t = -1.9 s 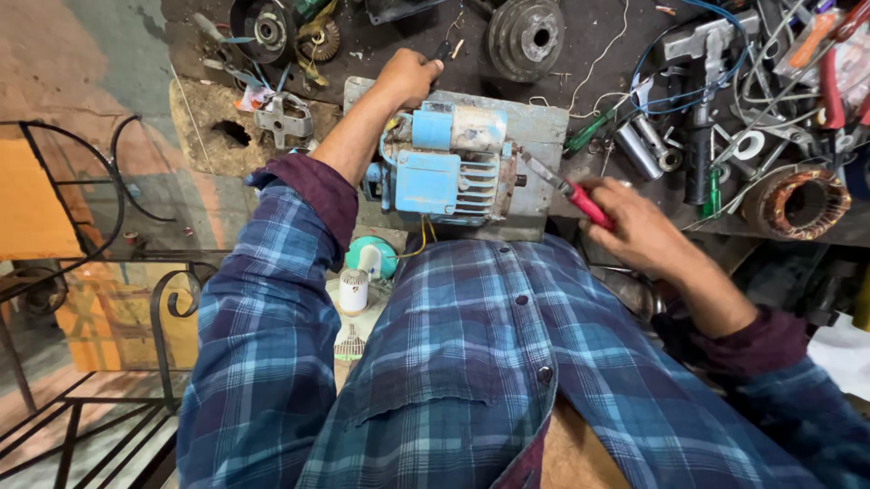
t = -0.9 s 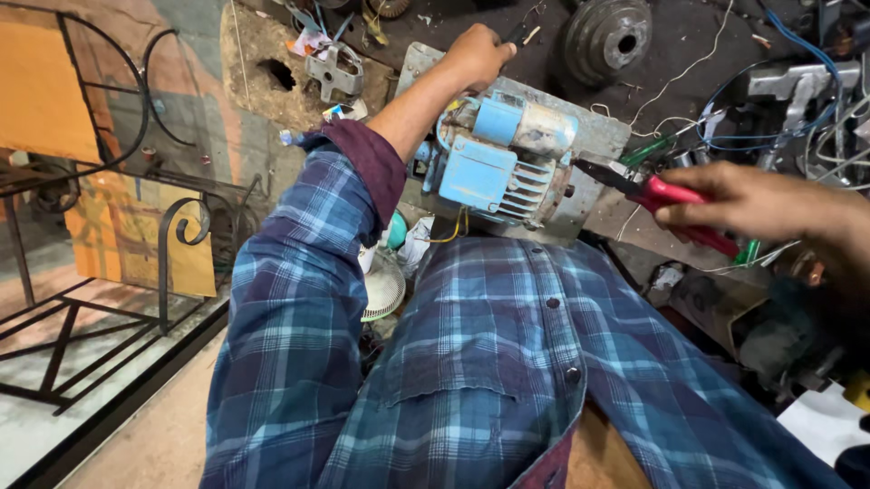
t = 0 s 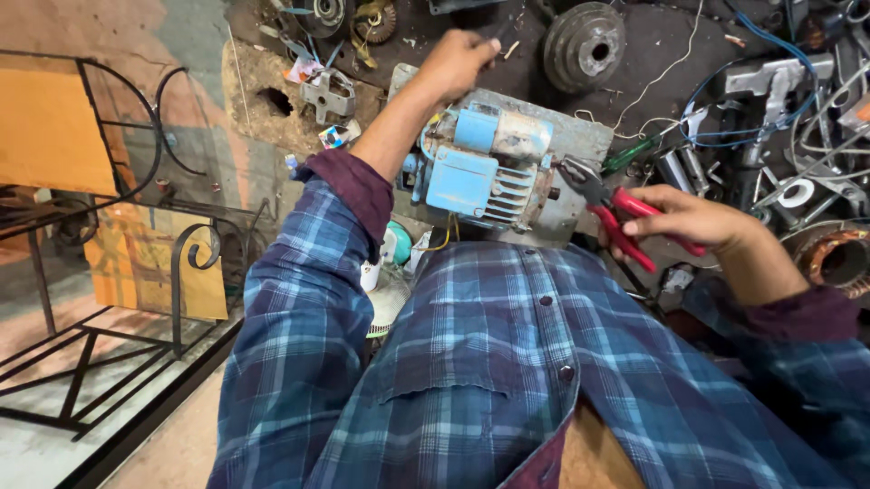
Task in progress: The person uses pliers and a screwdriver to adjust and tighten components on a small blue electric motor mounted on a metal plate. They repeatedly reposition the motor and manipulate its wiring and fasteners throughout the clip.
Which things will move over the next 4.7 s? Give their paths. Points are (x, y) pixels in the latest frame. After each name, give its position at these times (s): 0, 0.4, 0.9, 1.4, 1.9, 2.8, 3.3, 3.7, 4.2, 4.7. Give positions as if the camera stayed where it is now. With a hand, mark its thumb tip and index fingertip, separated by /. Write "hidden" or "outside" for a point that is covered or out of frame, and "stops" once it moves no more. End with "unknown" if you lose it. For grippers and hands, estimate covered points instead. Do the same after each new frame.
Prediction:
red-handled pliers: (606, 204) (640, 191) (632, 199) (614, 200) (624, 200) (623, 210) (625, 216) (628, 213) (616, 210) (615, 201)
black-handled screwdriver: (495, 38) (391, 32) (343, 86) (357, 161) (357, 187) (381, 192) (425, 203) (427, 216) (417, 213) (413, 212)
left hand: (502, 39)/(492, 63) (410, 27)/(398, 19) (321, 93)/(365, 100) (321, 193)/(379, 166) (386, 184)/(377, 190) (368, 240)/(387, 191) (439, 249)/(424, 196) (442, 230)/(424, 211) (426, 220)/(419, 210) (416, 252)/(416, 209)
right hand: (626, 231)/(606, 229) (641, 227)/(631, 201) (627, 235)/(621, 214) (611, 235)/(605, 211) (620, 236)/(615, 217) (624, 243)/(624, 228) (626, 246)/(631, 234) (629, 245)/(633, 236) (630, 248)/(636, 211) (634, 241)/(640, 206)

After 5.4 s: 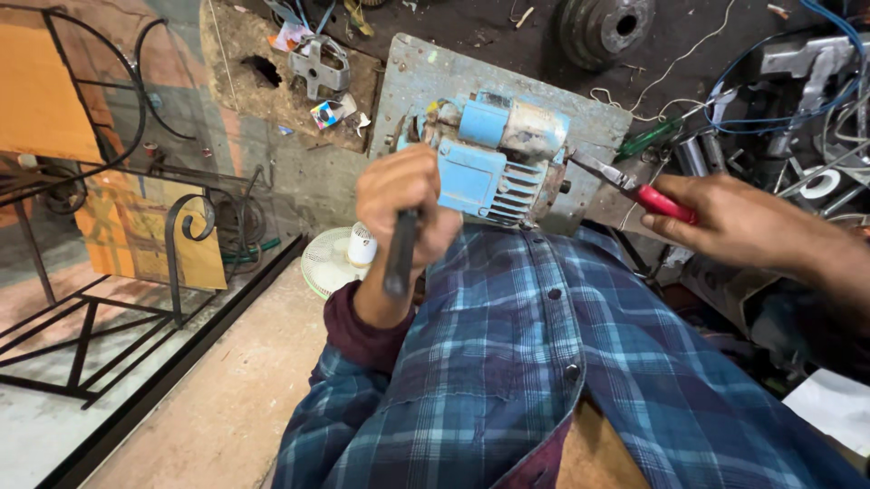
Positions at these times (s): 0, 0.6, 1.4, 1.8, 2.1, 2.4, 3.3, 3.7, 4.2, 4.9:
red-handled pliers: (639, 193) (640, 182) (620, 188) (616, 183) (615, 186) (624, 180) (634, 185) (630, 181) (644, 178) (627, 186)
black-handled screwdriver: (406, 219) (381, 207) (360, 189) (379, 183) (376, 200) (377, 210) (375, 201) (367, 209) (370, 213) (378, 201)
left hand: (443, 213)/(416, 205) (407, 235)/(393, 207) (350, 223)/(375, 189) (383, 219)/(384, 179) (378, 238)/(384, 194) (379, 257)/(386, 208) (376, 244)/(382, 192) (362, 251)/(379, 201) (362, 256)/(382, 209) (371, 237)/(390, 195)
right hand: (649, 227)/(668, 218) (674, 186)/(658, 211) (619, 214)/(641, 207) (615, 206)/(633, 207) (610, 202)/(639, 206) (624, 192)/(639, 213) (647, 228)/(656, 191) (643, 218)/(659, 196) (663, 182)/(661, 195) (650, 173)/(628, 183)

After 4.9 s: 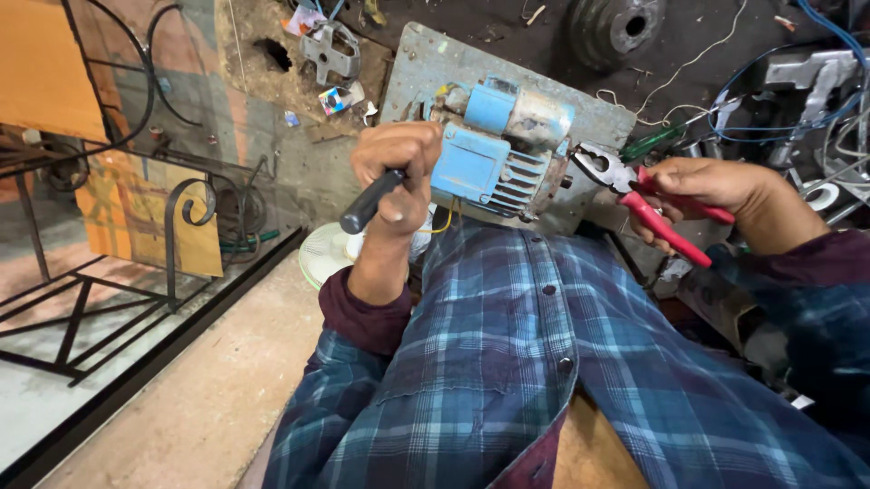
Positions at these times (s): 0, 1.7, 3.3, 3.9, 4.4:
red-handled pliers: (633, 187) (648, 198) (636, 202) stops
black-handled screwdriver: (391, 179) (477, 43) (493, 48) hidden hidden
left hand: (385, 214)/(402, 177) outside outside outside/(547, 30) outside/(528, 24)
right hand: (658, 176)/(635, 185) (679, 192)/(643, 216) (665, 203)/(624, 217) (656, 202)/(620, 211) (659, 198)/(617, 211)

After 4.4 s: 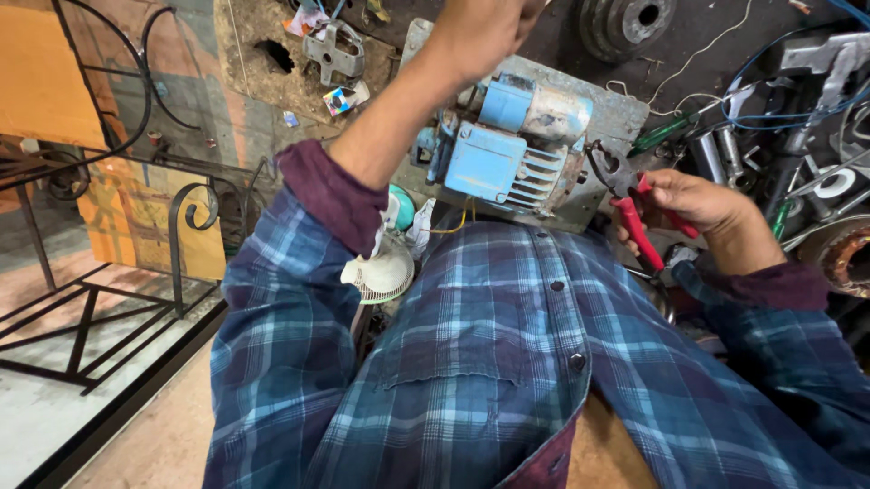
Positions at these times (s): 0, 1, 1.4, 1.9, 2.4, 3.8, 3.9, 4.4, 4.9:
red-handled pliers: (631, 194) (628, 194) (627, 192) (624, 196) (637, 168) (618, 69) stops
black-handled screwdriver: hidden (450, 21) (395, 171) (417, 204) (446, 211) (388, 86) (394, 76) (476, 50) (482, 47)
blue electric motor on metal plate: (510, 147) (510, 147) (510, 147) (510, 147) (510, 147) (510, 147) (510, 147) (530, 135) (534, 136)
left hand: outside/(520, 22) outside (361, 221)/(404, 170) (410, 252)/(427, 187) (478, 266)/(445, 188) (411, 77)/(411, 79) (422, 72)/(421, 72) (512, 74)/(477, 67) (517, 78)/(482, 78)
right hand: (659, 193)/(617, 207) (656, 194)/(615, 206) (652, 193)/(612, 207) (651, 195)/(613, 208) (634, 183)/(631, 180) (605, 127)/(604, 149) (606, 127)/(605, 152) (614, 126)/(609, 146) (615, 137)/(619, 135)

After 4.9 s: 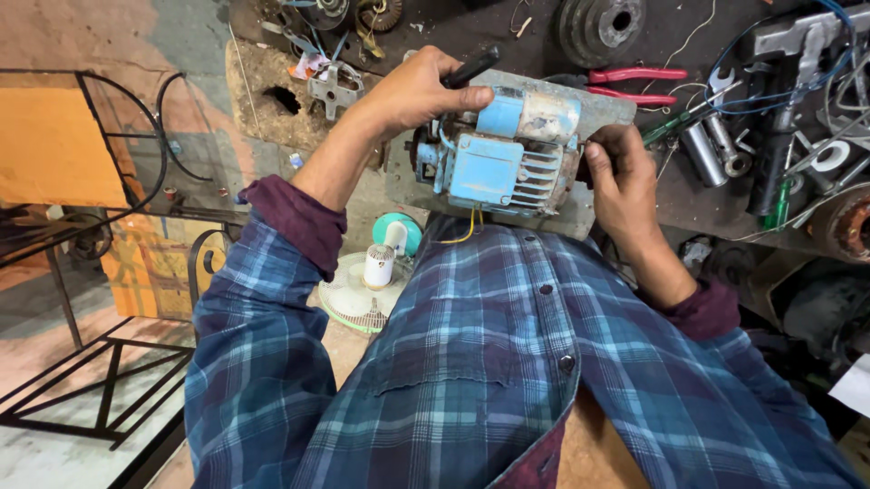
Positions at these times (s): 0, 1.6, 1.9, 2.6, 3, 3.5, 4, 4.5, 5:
black-handled screwdriver: (454, 80) outside (471, 4) (467, 20) (475, 21) (495, 31) (499, 54) (501, 51) (512, 32)
left hand: (489, 103)/(459, 108) (477, 55)/(475, 61) (470, 55)/(469, 64) (464, 61)/(463, 79) (470, 61)/(470, 82) (483, 66)/(483, 77) (459, 81)/(452, 62) (465, 114)/(452, 99) (462, 106)/(448, 93)

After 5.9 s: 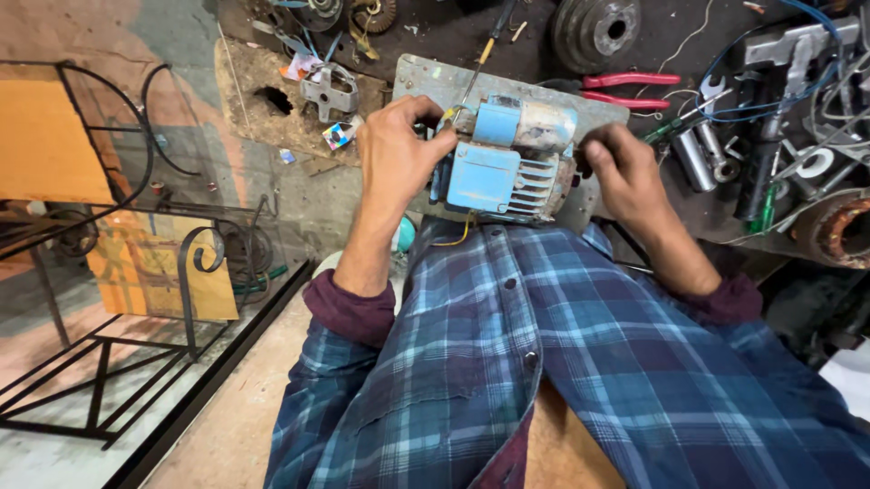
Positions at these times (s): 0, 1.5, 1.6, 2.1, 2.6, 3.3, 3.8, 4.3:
red-handled pliers: (587, 88) (587, 88) (587, 88) (587, 88) (587, 88) (601, 86) (650, 89) (706, 175)
black-handled screwdriver: (491, 43) (477, 46) (477, 41) (469, 45) (465, 24) (469, 34) (468, 33) (466, 41)
blue electric motor on metal plate: (506, 160) (492, 165) (493, 163) (489, 161) (478, 156) (489, 154) stops
left hand: (449, 130)/(438, 117) (481, 43)/(476, 70) (480, 41)/(476, 69) (476, 36)/(476, 61) (465, 23)/(469, 48) (471, 23)/(475, 46) (473, 20)/(479, 35) (470, 29)/(476, 39)
right hand: (588, 147)/(588, 149) (574, 155)/(581, 153) (576, 153)/(584, 152) (577, 152)/(583, 154) (625, 122)/(624, 134) (644, 91)/(643, 70) (688, 108)/(721, 77) (672, 206)/(677, 197)

